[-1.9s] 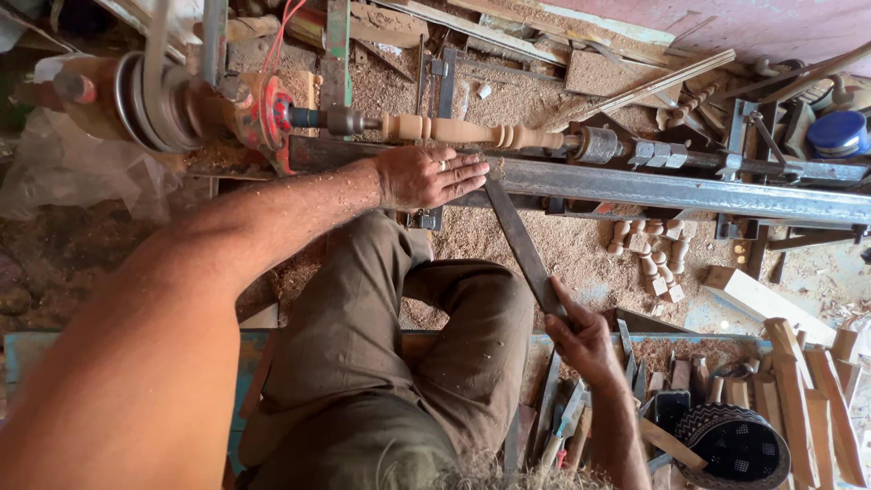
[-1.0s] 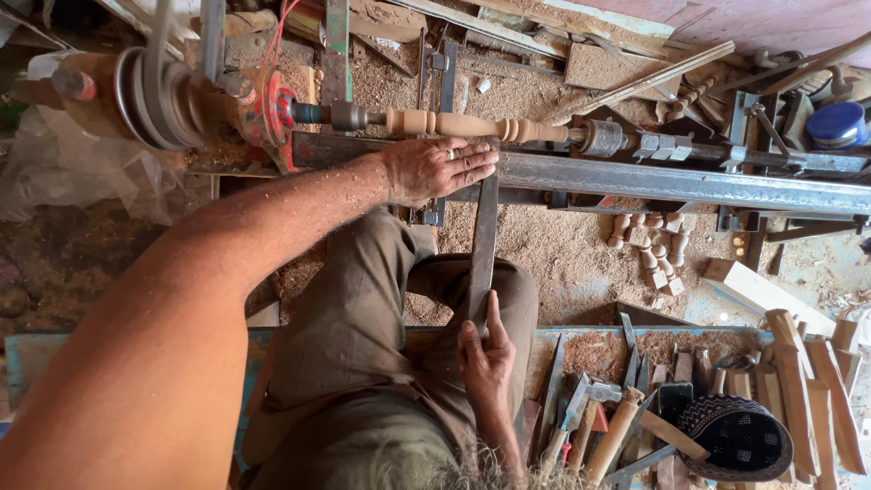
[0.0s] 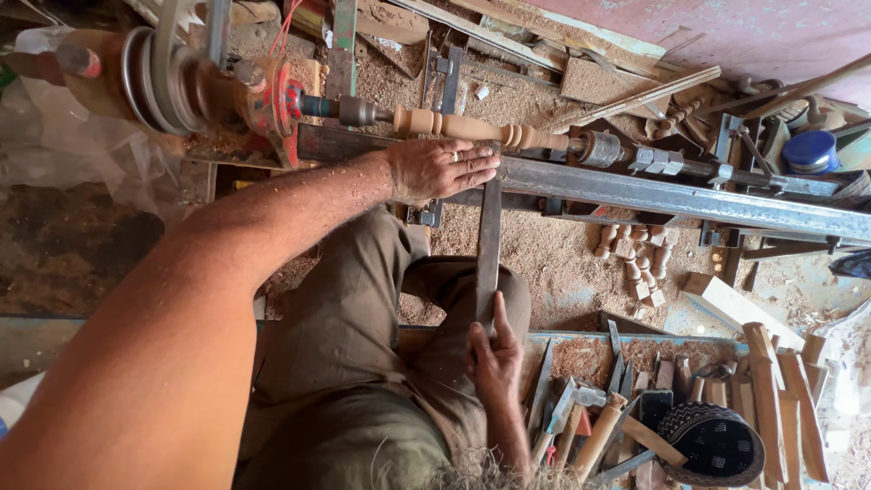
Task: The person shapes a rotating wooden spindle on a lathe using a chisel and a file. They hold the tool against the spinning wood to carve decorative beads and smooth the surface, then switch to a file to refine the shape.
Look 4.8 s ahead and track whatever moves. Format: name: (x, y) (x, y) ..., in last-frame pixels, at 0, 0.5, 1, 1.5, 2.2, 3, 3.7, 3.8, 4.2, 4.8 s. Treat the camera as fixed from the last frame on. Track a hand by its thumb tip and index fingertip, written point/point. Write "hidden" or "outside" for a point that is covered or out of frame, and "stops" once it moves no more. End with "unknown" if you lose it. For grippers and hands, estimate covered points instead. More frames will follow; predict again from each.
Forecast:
long flat steel chisel: (489, 248) (515, 245) (485, 249) (468, 247) (503, 269) (538, 256) (497, 253) (495, 254) (521, 259) (556, 249)
left hand: (439, 184)/(492, 168) (458, 181)/(480, 171) (461, 180)/(481, 170) (455, 174)/(481, 168) (471, 219)/(518, 187) (493, 179)/(522, 177) (489, 177)/(524, 174) (490, 175)/(527, 176) (495, 172)/(532, 178) (504, 173)/(531, 174)
right hand: (475, 328)/(499, 296) (535, 317)/(541, 281) (480, 329)/(500, 295) (444, 324)/(473, 295) (481, 341)/(510, 312) (543, 333)/(553, 297) (465, 325)/(492, 298) (467, 324)/(495, 298) (505, 331)/(528, 301) (572, 323)/(578, 289)

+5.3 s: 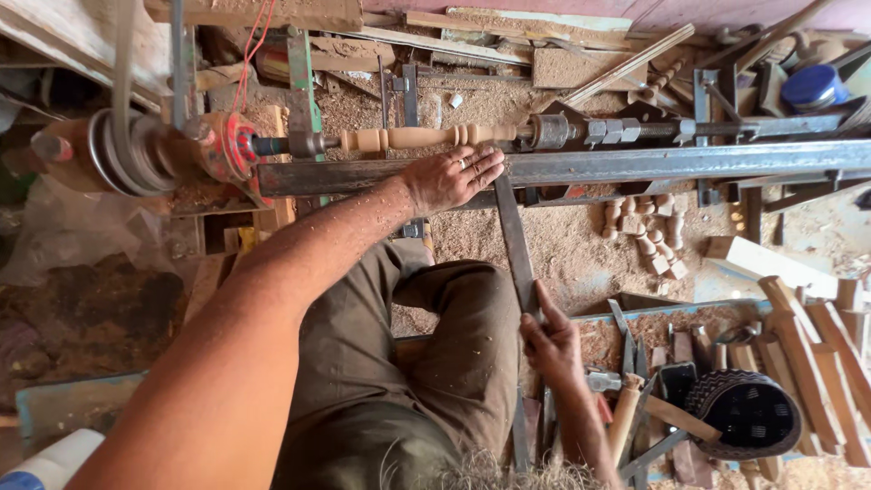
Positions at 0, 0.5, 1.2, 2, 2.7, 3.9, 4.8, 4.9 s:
long flat steel chisel: (516, 242) (497, 242) (534, 237) (522, 237) (528, 238) (503, 248) (504, 248) (514, 247)
right hand: (523, 318)/(535, 284) (479, 319)/(502, 289) (553, 310)/(560, 276) (532, 315)/(543, 281) (550, 312)/(554, 279) (502, 317)/(519, 284) (502, 318)/(520, 284) (514, 318)/(528, 283)

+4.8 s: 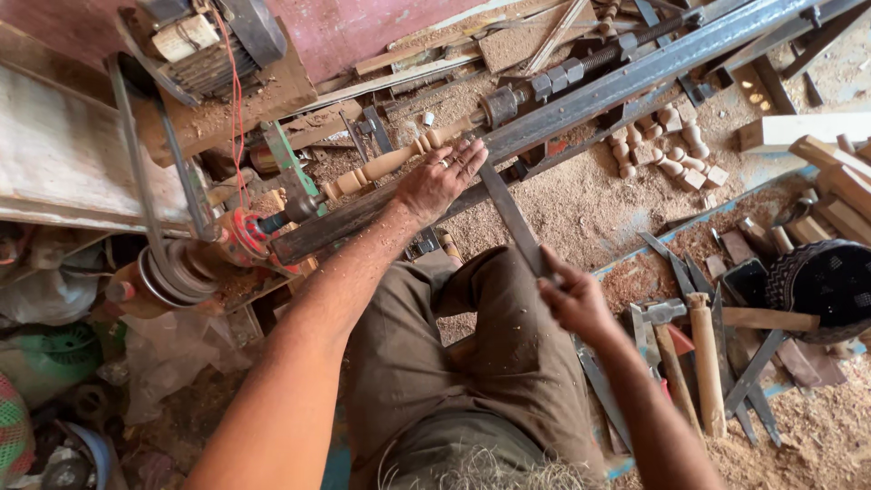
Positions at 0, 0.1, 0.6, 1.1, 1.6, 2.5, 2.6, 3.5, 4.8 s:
long flat steel chisel: (513, 222) (522, 217) (499, 229) (491, 232) (493, 228) (521, 215) (518, 216) (502, 223) (529, 210)
right hand: (539, 285)/(543, 248) (549, 280)/(550, 244) (510, 294)/(522, 259) (496, 297)/(510, 262) (503, 295)/(518, 259) (554, 273)/(552, 237) (547, 277)/(548, 240) (519, 289)/(527, 254) (566, 269)/(561, 233)

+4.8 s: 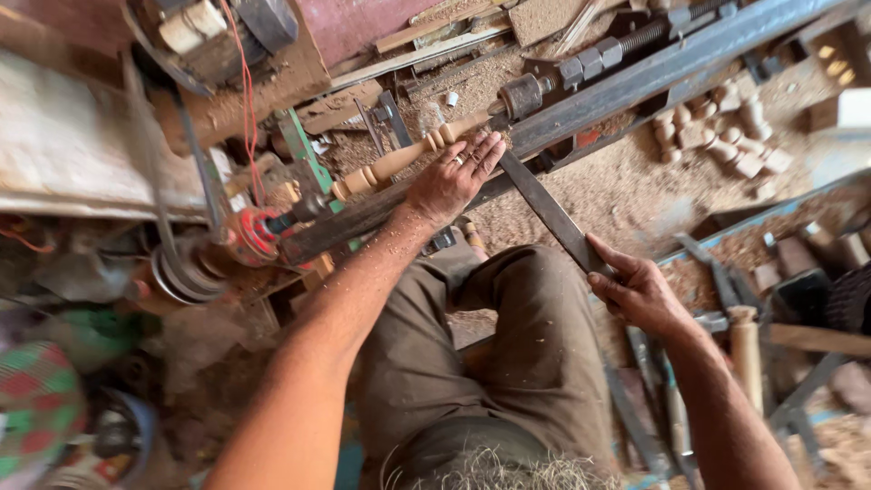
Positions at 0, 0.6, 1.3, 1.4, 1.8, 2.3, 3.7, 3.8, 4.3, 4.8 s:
long flat steel chisel: (551, 214) (563, 206) (543, 216) (541, 218) (534, 222) (529, 224) (570, 190) (569, 188) (555, 204) (530, 221)
left hand: (471, 162)/(503, 140) (482, 153)/(511, 134) (481, 149)/(517, 130) (481, 149)/(518, 129) (479, 151)/(522, 129) (483, 151)/(524, 126) (492, 149)/(511, 131) stops
right hand: (589, 280)/(587, 239) (621, 266)/(613, 229) (578, 289)/(586, 248) (574, 291)/(581, 250) (558, 295)/(569, 256) (542, 299)/(558, 258) (638, 244)/(627, 207) (639, 240)/(626, 203) (609, 271)/(607, 229) (558, 295)/(569, 254)

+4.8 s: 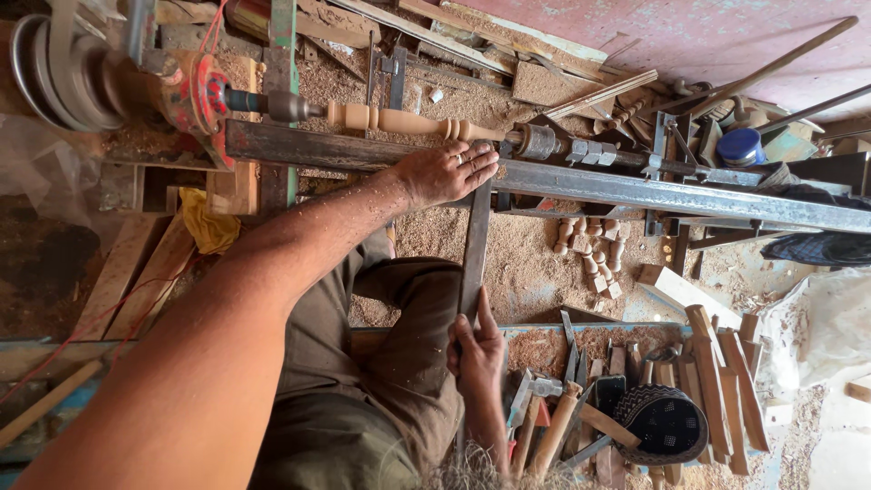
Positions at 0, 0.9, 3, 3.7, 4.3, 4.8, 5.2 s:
long flat steel chisel: (475, 248) (509, 240) hidden (439, 421) stops
small chisel with teal and white handle: (517, 408) (517, 408) hidden (356, 218) (337, 181) (348, 177) (363, 178)
right hand: (460, 320)/(482, 290) (529, 308)/(532, 274) (474, 450)/(498, 455) (348, 235)/(378, 204) (319, 198)/(358, 180) (334, 196)/(370, 178) (340, 196)/(376, 174)

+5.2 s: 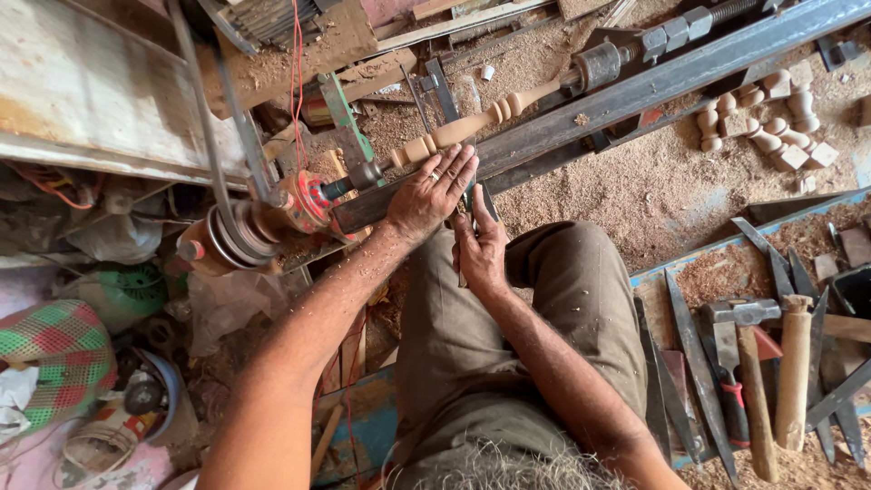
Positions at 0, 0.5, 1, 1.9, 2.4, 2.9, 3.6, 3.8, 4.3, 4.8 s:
small chisel with teal and white handle: (470, 199) (470, 196) (473, 194) (496, 192) (536, 172) (645, 259) (693, 388) (683, 382) (674, 408) (674, 408)
left hand: (455, 183)/(473, 155) (457, 182)/(476, 151) (457, 179)/(482, 149) (466, 172)/(501, 142) (481, 173)/(513, 143) (493, 116)/(477, 117) (502, 269)/(497, 263) (522, 327)/(521, 325) (515, 314)/(512, 300) (516, 302)/(514, 294)
right hand: (459, 217)/(479, 183) (463, 212)/(482, 178) (466, 206)/(486, 175) (496, 205)/(509, 172) (539, 191)/(536, 157) (632, 291)/(649, 262) (690, 404)/(700, 389) (684, 407)/(692, 398) (831, 437)/(826, 433) (740, 401)/(759, 384)

